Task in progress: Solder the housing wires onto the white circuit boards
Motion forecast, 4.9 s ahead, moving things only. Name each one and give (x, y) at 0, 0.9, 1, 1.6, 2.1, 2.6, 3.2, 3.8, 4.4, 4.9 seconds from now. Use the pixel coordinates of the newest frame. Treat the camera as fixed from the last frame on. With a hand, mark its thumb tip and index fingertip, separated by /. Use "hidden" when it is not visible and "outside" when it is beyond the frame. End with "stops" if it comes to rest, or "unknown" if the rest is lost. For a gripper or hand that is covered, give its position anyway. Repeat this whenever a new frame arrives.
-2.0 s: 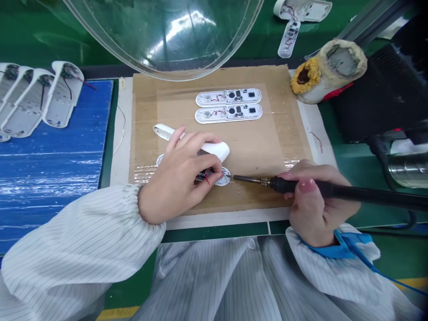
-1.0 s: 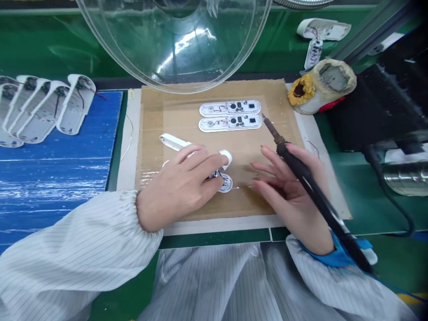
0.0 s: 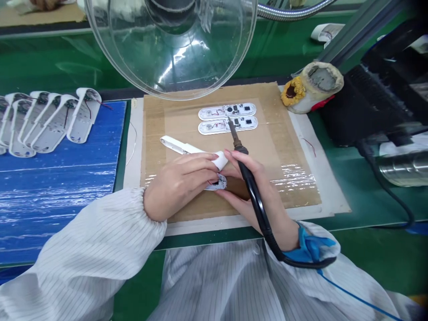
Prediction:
black soldering iron: (251, 185) (251, 182) (250, 181) (313, 174) (293, 186) (313, 170) (425, 132) (321, 182) (297, 188) (310, 185)
white plastic housing with wires: (194, 152) (188, 153) (187, 152) (187, 156) (187, 157) (185, 156) (193, 139) (185, 158) (188, 160) (189, 160)
right hand: (220, 191)/(230, 153) (220, 191)/(233, 152) (219, 190)/(233, 151) (327, 175)/(307, 159) (281, 176)/(273, 181) (328, 161)/(313, 169) (424, 115)/(409, 98) (324, 170)/(300, 174) (283, 177)/(273, 180) (315, 170)/(298, 177)

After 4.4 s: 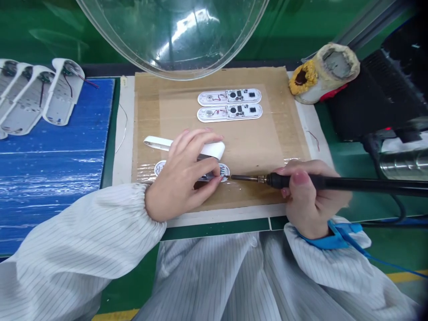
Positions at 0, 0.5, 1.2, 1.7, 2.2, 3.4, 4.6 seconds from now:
black soldering iron: (304, 182) (320, 179) (342, 152) (344, 154) (338, 110) (287, 195) (260, 182)
white plastic housing with wires: (186, 146) (186, 146) (172, 148) hidden hidden hidden hidden
white oval circuit board: (193, 170) (193, 171) (188, 173) outside stops
white plastic housing with wires: (64, 91) (64, 91) (64, 91) (64, 91) (33, 73) (235, 186) (154, 196)
white oval circuit board: (230, 112) (230, 112) (230, 112) (230, 112) (230, 112) (230, 112) (199, 182)
left hand: (216, 175)/(216, 178) (217, 174)/(216, 178) (161, 154)/(169, 142) (16, 74)/outside (22, 79)/(27, 70) (211, 176)/(225, 176) (188, 176)/(203, 178)
right hand: (290, 169)/(277, 173) (327, 163)/(306, 171) (349, 133)/(320, 149) (343, 136)/(318, 149) (277, 107)/(287, 79) (239, 191)/(251, 159) (226, 186)/(230, 147)

